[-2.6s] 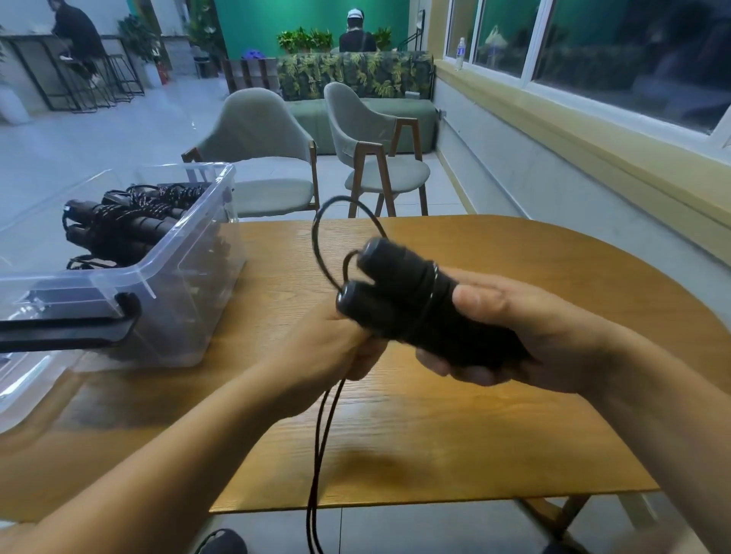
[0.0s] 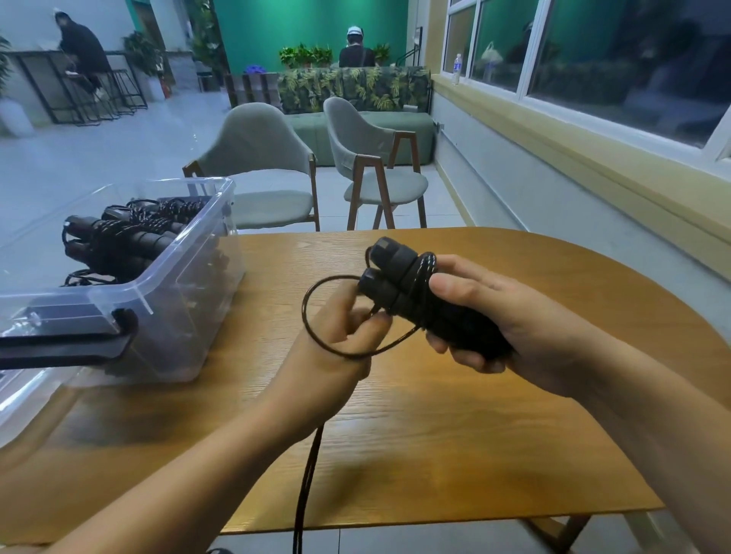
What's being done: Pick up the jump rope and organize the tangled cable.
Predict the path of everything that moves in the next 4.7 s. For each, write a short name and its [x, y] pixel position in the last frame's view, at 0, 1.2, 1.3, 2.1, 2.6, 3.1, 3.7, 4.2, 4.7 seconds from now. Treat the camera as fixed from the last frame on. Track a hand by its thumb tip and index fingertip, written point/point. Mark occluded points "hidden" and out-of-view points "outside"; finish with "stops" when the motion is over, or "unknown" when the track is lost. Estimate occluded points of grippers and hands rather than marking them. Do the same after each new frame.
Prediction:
black jump rope: [425, 297] [402, 307] [398, 310] [402, 323] [392, 392] [402, 376] [429, 287] [412, 309] [391, 388]
left hand: [388, 326]/[389, 298] [386, 330]/[398, 348] [391, 339]/[398, 355] [404, 352]/[393, 359] [387, 390]/[375, 370] [383, 317]/[373, 339] [423, 358]/[432, 355] [418, 369]/[409, 384] [404, 365]/[382, 354]
right hand: [435, 278]/[406, 273] [410, 301]/[396, 271] [405, 313]/[396, 274] [395, 331]/[389, 287] [396, 389]/[372, 381] [421, 360]/[378, 379] [449, 270]/[425, 288] [423, 314]/[427, 304] [404, 383]/[408, 381]

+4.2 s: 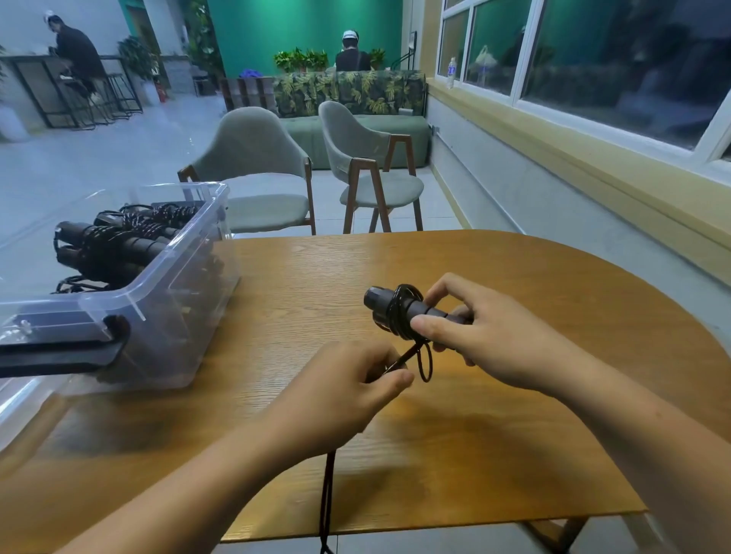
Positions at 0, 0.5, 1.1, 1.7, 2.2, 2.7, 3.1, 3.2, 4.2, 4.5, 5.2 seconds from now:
black jump rope: [407, 313] [386, 392] [404, 338] [425, 292] [396, 332] [379, 389] [391, 366] [404, 331] [401, 327] [410, 386] [397, 409]
left hand: [413, 373]/[404, 388] [399, 369]/[376, 359] [369, 354]/[370, 363] [422, 375]/[429, 383] [405, 364]/[393, 365] [379, 349]/[362, 343] [365, 337]/[360, 347] [360, 338]/[363, 349] [414, 393]/[408, 396] [411, 415]/[397, 405] [385, 333]/[375, 335]
right hand: [417, 318]/[422, 308] [399, 387]/[403, 385] [436, 319]/[397, 342] [439, 276]/[439, 290] [399, 339]/[413, 342] [392, 337]/[398, 381] [416, 319]/[395, 361] [435, 285]/[390, 334] [416, 318]/[419, 327] [407, 362]/[416, 373] [412, 369]/[413, 387]

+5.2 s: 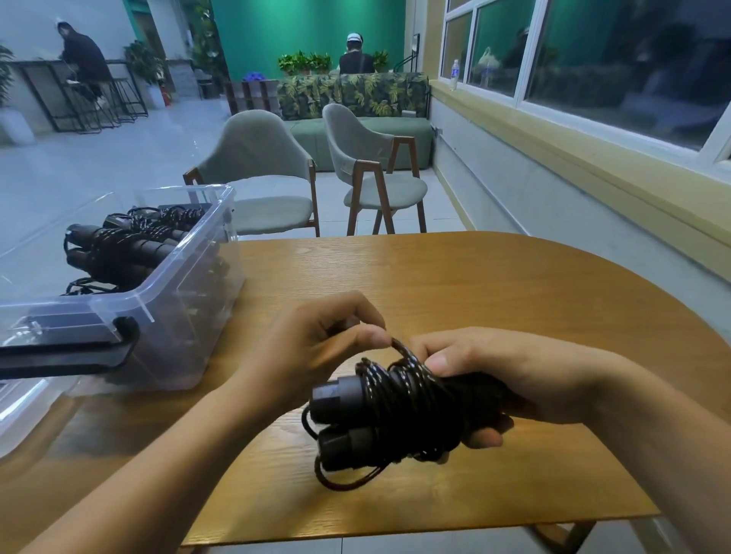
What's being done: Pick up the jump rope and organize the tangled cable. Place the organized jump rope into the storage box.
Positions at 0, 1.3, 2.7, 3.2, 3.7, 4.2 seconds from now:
black jump rope: [405, 411] [396, 312] [380, 304] [306, 261] [97, 228] [98, 267]
left hand: [393, 335]/[383, 337] [407, 359]/[411, 371] [366, 324]/[381, 302] [289, 278]/[302, 260] [43, 205]/[68, 209] [57, 255]/[36, 270]
right hand: [421, 370]/[422, 389] [418, 308]/[421, 314] [402, 321]/[400, 273] [321, 256]/[314, 234] [74, 190]/[109, 211] [73, 245]/[128, 249]

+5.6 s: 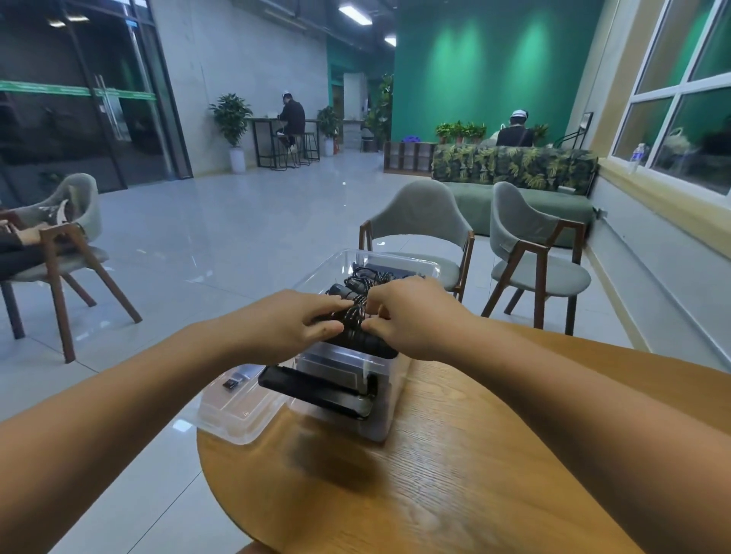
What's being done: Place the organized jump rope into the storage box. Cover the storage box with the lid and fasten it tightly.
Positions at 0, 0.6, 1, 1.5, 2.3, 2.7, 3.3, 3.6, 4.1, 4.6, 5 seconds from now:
black jump rope: [354, 320] [348, 322] [358, 325] [384, 327] [484, 358] [481, 338] stops
clear plastic storage box: [348, 354] [356, 345] [362, 343] [422, 352] [579, 396] stops
clear plastic box lid: [240, 400] [240, 400] [240, 400] [240, 400] [240, 400] [240, 400] [240, 400] [240, 400] [250, 363] [315, 254] [374, 183]
left hand: [340, 323]/[356, 301] [321, 294]/[300, 285] [346, 292]/[311, 289] [402, 286]/[379, 293] [537, 335]/[515, 308] [516, 311]/[500, 299] [360, 324]/[362, 316] [314, 382]/[302, 363] [289, 378]/[283, 386] [311, 277]/[303, 288] [381, 150]/[376, 172]
right hand: [360, 315]/[373, 316] [395, 295]/[414, 277] [420, 302]/[424, 315] [461, 329]/[460, 342] [577, 388]/[553, 424] [520, 371]/[510, 412] [341, 364]/[337, 381] [320, 374]/[317, 384] [323, 386]/[322, 397] [325, 350]/[321, 368] [382, 273]/[366, 318]

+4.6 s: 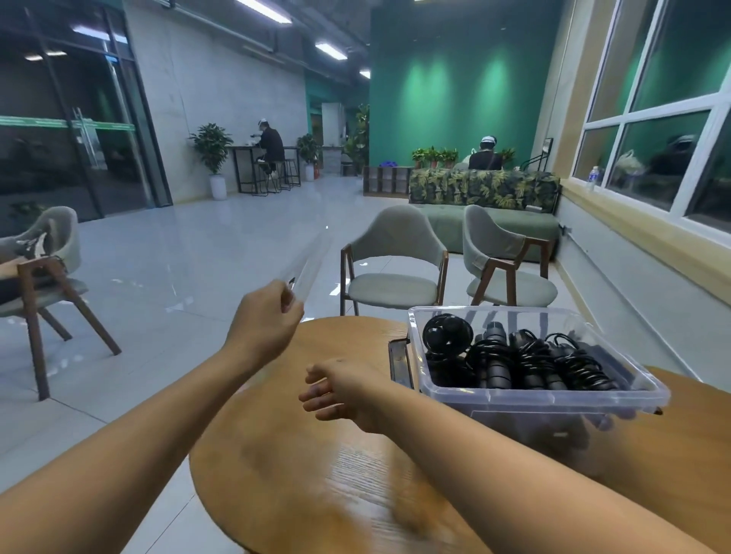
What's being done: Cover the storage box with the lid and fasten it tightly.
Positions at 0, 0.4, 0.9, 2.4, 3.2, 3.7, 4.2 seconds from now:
clear plastic box lid: [299, 280] [358, 216] [420, 177] [548, 343] [540, 345] [534, 337] [524, 335]
left hand: [297, 301]/[290, 311] [352, 194]/[350, 211] [418, 186]/[419, 192] [434, 327]/[417, 347] [428, 326]/[410, 331] [444, 319]/[427, 303] [442, 323]/[430, 300]
right hand: [311, 366]/[308, 383] [359, 296]/[347, 335] [474, 252]/[459, 269] [621, 332]/[608, 333] [619, 344]/[610, 352] [576, 318]/[570, 292] [453, 326]/[446, 299]

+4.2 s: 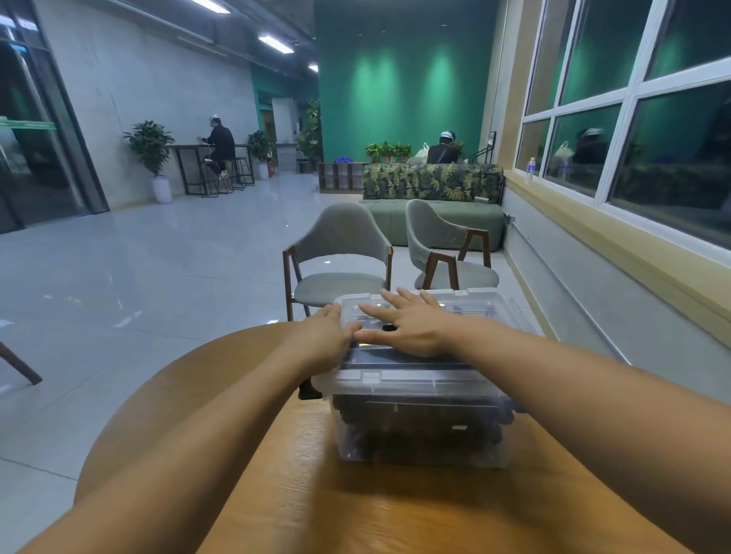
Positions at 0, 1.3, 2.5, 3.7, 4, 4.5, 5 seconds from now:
left hand: [354, 328]/[345, 304] [329, 341]/[333, 344] [426, 305]/[416, 300] [535, 354]/[521, 314] [536, 353]/[519, 314] [534, 348]/[513, 315] [456, 324]/[437, 299]
right hand: [361, 331]/[361, 301] [341, 346]/[342, 310] [398, 332]/[390, 315] [552, 350]/[525, 360] [558, 329]/[528, 338] [517, 307]/[513, 313] [477, 318]/[491, 291]

